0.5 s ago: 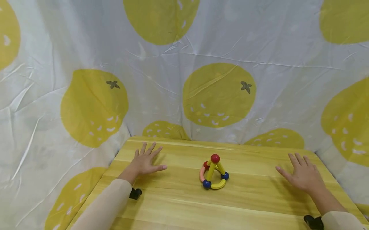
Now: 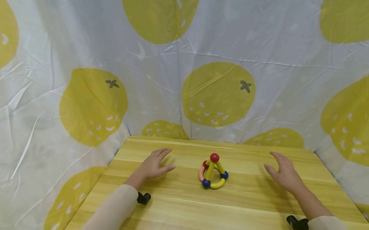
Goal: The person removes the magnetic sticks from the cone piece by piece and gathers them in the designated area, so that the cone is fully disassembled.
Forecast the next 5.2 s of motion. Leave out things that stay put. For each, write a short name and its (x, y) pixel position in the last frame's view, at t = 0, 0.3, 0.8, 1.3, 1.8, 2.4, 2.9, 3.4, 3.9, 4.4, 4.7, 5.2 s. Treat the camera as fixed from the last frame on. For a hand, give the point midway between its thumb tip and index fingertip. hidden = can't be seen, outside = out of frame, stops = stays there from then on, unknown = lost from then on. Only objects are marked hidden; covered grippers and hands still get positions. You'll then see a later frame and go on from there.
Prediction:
red magnetic ball: (214, 158) (214, 158) (214, 158) (214, 158) (214, 159) (213, 166) (215, 171) (218, 175) (216, 177) (215, 179) stops
straight yellow magnetic stick: (220, 167) (220, 167) (220, 167) (220, 167) (219, 169) (217, 180) (218, 186) (221, 189) (219, 191) stops
straight yellow magnetic stick: (210, 171) (210, 171) (210, 171) (210, 171) (208, 172) (205, 176) (206, 179) (209, 182) hidden hidden hidden hidden
blue magnetic ball: (206, 183) (206, 183) (206, 183) (206, 183) (204, 185) (198, 184) (199, 184) (202, 187) (202, 192) hidden hidden hidden
blue magnetic ball: (224, 175) (224, 175) (224, 175) (224, 175) (224, 177) (220, 193) (220, 202) hidden hidden hidden hidden hidden
curved yellow magnetic stick: (218, 185) (218, 185) (218, 185) (218, 185) (217, 187) (208, 195) (205, 198) (206, 201) (205, 204) (204, 207) stops
curved yellow magnetic stick: (216, 166) (216, 166) (216, 166) (216, 166) (219, 173) (223, 182) (224, 188) (225, 190) hidden hidden hidden hidden
left hand: (169, 158) (175, 160) (185, 163) (194, 168) (200, 174) (202, 179) (202, 180) (202, 182) (208, 177) (214, 180) stops
right hand: (264, 159) (253, 159) (236, 163) (222, 171) (218, 175) (215, 181) (211, 183) (210, 185) (206, 188) stops

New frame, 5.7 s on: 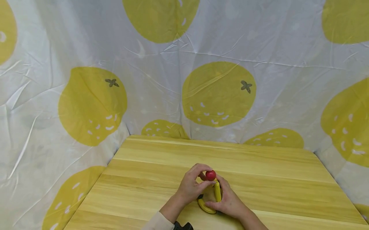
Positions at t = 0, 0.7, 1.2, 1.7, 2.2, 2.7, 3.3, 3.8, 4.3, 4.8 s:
red magnetic ball: (210, 175) (195, 164) (183, 163) (186, 170) stops
straight yellow magnetic stick: (218, 193) (218, 193) (218, 193) (218, 193) (218, 193) (224, 187) stops
straight yellow magnetic stick: hidden (206, 188) (206, 188) (206, 188) (206, 188) (214, 183) (214, 183) (209, 180) (195, 184) (193, 192)
straight yellow magnetic stick: hidden (213, 179) (213, 179) (213, 179) (213, 179) (221, 175) stops
blue magnetic ball: (200, 196) (200, 196) (200, 196) (200, 196) (200, 196) (205, 189) stops
curved pink magnetic stick: hidden (203, 185) (203, 185) (203, 185) (203, 185) (210, 181) stops
curved yellow magnetic stick: (205, 208) (205, 208) (205, 208) (205, 208) (205, 208) (211, 203) stops
left hand: (210, 178) (195, 165) (182, 163) (184, 170) (184, 170) (186, 167) (213, 186) (207, 183) (192, 186) (186, 195)
right hand: (204, 188) (204, 188) (204, 188) (205, 188) (205, 188) (211, 184) stops

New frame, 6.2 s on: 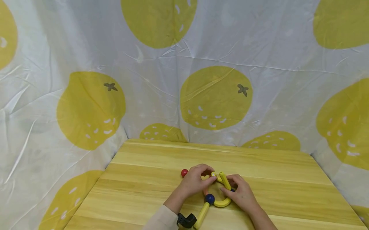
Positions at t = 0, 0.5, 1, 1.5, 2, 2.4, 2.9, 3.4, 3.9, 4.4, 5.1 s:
straight yellow magnetic stick: (225, 181) (227, 178) (228, 178) (228, 179) (226, 179) (221, 182) (221, 183) (217, 184) (196, 183) (186, 185) (185, 184)
straight yellow magnetic stick: (202, 216) (222, 219) (226, 219) (229, 220) stops
straight yellow magnetic stick: (214, 175) (207, 175) (200, 180) (198, 187) (202, 186) hidden hidden hidden (198, 190) stops
blue magnetic ball: (209, 199) (220, 201) (223, 203) (225, 204) stops
curved pink magnetic stick: (206, 190) (210, 193) (211, 194) (213, 197) stops
curved yellow magnetic stick: (223, 203) (231, 200) (233, 199) stops
left hand: (213, 176) (204, 174) (193, 182) (187, 192) (200, 184) (214, 182) (213, 185) (208, 184) (187, 185) (176, 185) (176, 184)
right hand: (218, 185) (224, 183) stops

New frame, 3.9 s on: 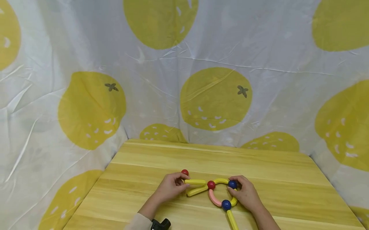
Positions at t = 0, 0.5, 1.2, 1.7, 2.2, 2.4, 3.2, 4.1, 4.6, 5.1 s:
straight yellow magnetic stick: (195, 182) (186, 184) stops
straight yellow magnetic stick: (232, 221) (232, 221) (232, 221) (232, 222) (232, 222) (232, 222) (229, 227) (226, 225) stops
straight yellow magnetic stick: (197, 190) (198, 191) (198, 191) (199, 190) (200, 190) (200, 190) (204, 192) (199, 188) (187, 188) (185, 187)
blue magnetic ball: (226, 205) (226, 205) (226, 205) (227, 207) (228, 208) (228, 207) (228, 216) (228, 213) stops
red magnetic ball: (211, 185) (211, 185) (211, 185) (213, 186) (214, 186) (214, 186) (218, 190) (224, 187) stops
curved pink magnetic stick: (213, 198) (213, 198) (213, 198) (214, 200) (215, 199) (215, 200) (217, 205) (220, 201) stops
curved yellow magnetic stick: (234, 201) (234, 201) (234, 201) (236, 203) (237, 204) (237, 205) (240, 214) stops
curved yellow magnetic stick: (221, 181) (222, 181) (222, 181) (224, 182) (225, 183) (223, 183) hidden hidden (232, 188) (233, 188)
left hand: (186, 184) (176, 185) (176, 184) (175, 183) (176, 181) (180, 184) (195, 195) (190, 189) (178, 188) (175, 188)
right hand: (225, 185) (225, 185) (225, 185) (226, 186) (217, 185) (211, 186) (211, 191) (218, 189) stops

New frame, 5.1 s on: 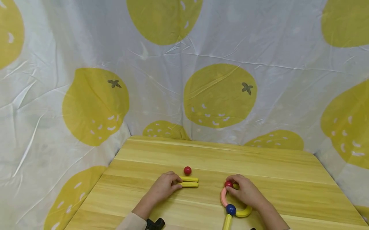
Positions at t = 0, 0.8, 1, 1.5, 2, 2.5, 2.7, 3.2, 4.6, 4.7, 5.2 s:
straight yellow magnetic stick: (227, 223) (209, 209) (209, 209) (208, 197) (208, 196) (206, 198) (201, 197) (188, 190) stops
blue magnetic ball: (231, 210) (224, 203) (224, 203) (223, 196) (223, 195) (226, 193) (226, 194) (225, 193) (223, 193) stops
blue magnetic ball: hidden (250, 215) (250, 216) (246, 215) (245, 216) (247, 214) (247, 215) (247, 214) (237, 218) stops
red magnetic ball: (228, 185) (240, 189) hidden hidden hidden hidden hidden hidden hidden hidden hidden
curved pink magnetic stick: (223, 197) (229, 191) (227, 193) hidden hidden hidden hidden hidden (232, 189) stops
curved yellow magnetic stick: (245, 213) (235, 216) (234, 216) (231, 212) (231, 211) (233, 209) (232, 209) (232, 209) (224, 209) stops
curved yellow magnetic stick: (236, 186) hidden hidden hidden hidden hidden hidden hidden (248, 212) stops
left hand: (178, 186) (181, 184) (188, 189) (203, 200) (199, 199) (197, 199) (192, 198) (178, 190) (216, 196) (220, 195) (223, 193)
right hand: (223, 186) (229, 188) (221, 197) (217, 198) (217, 197) (219, 195) (219, 195) (219, 194) (226, 190) stops

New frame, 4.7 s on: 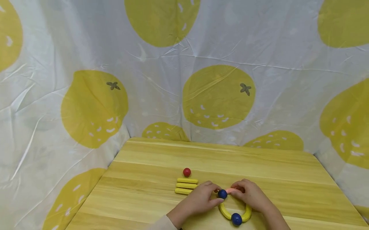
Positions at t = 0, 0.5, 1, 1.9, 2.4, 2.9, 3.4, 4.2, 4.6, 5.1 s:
blue magnetic ball: (222, 194) (222, 193) (223, 194) (203, 171) (177, 165) (177, 170) stops
blue magnetic ball: (236, 219) (237, 219) (237, 219) (239, 218) (239, 218) (238, 218) (238, 218) (233, 213) (219, 198) (214, 186)
red magnetic ball: hidden hidden hidden hidden hidden hidden hidden hidden (244, 204) (234, 202)
curved pink magnetic stick: (231, 190) (232, 190) (232, 190) (231, 189) (231, 189) (231, 189) (231, 189) (235, 187) (241, 188) (241, 194)
curved yellow magnetic stick: (224, 211) (225, 211) (225, 211) (224, 211) (224, 211) (223, 211) (223, 211) (222, 203) (217, 186) (220, 177)
curved yellow magnetic stick: (247, 214) (248, 214) (248, 214) (250, 214) (250, 214) (249, 214) (249, 214) (247, 214) (230, 208) (223, 201)
left hand: (219, 197) (223, 194) (223, 196) (201, 172) (176, 166) (175, 170) (175, 171) (175, 164) (202, 176) (228, 205)
right hand: (226, 192) (225, 191) (225, 191) (225, 189) (226, 190) (226, 190) (226, 190) (231, 189) (237, 189) (237, 191)

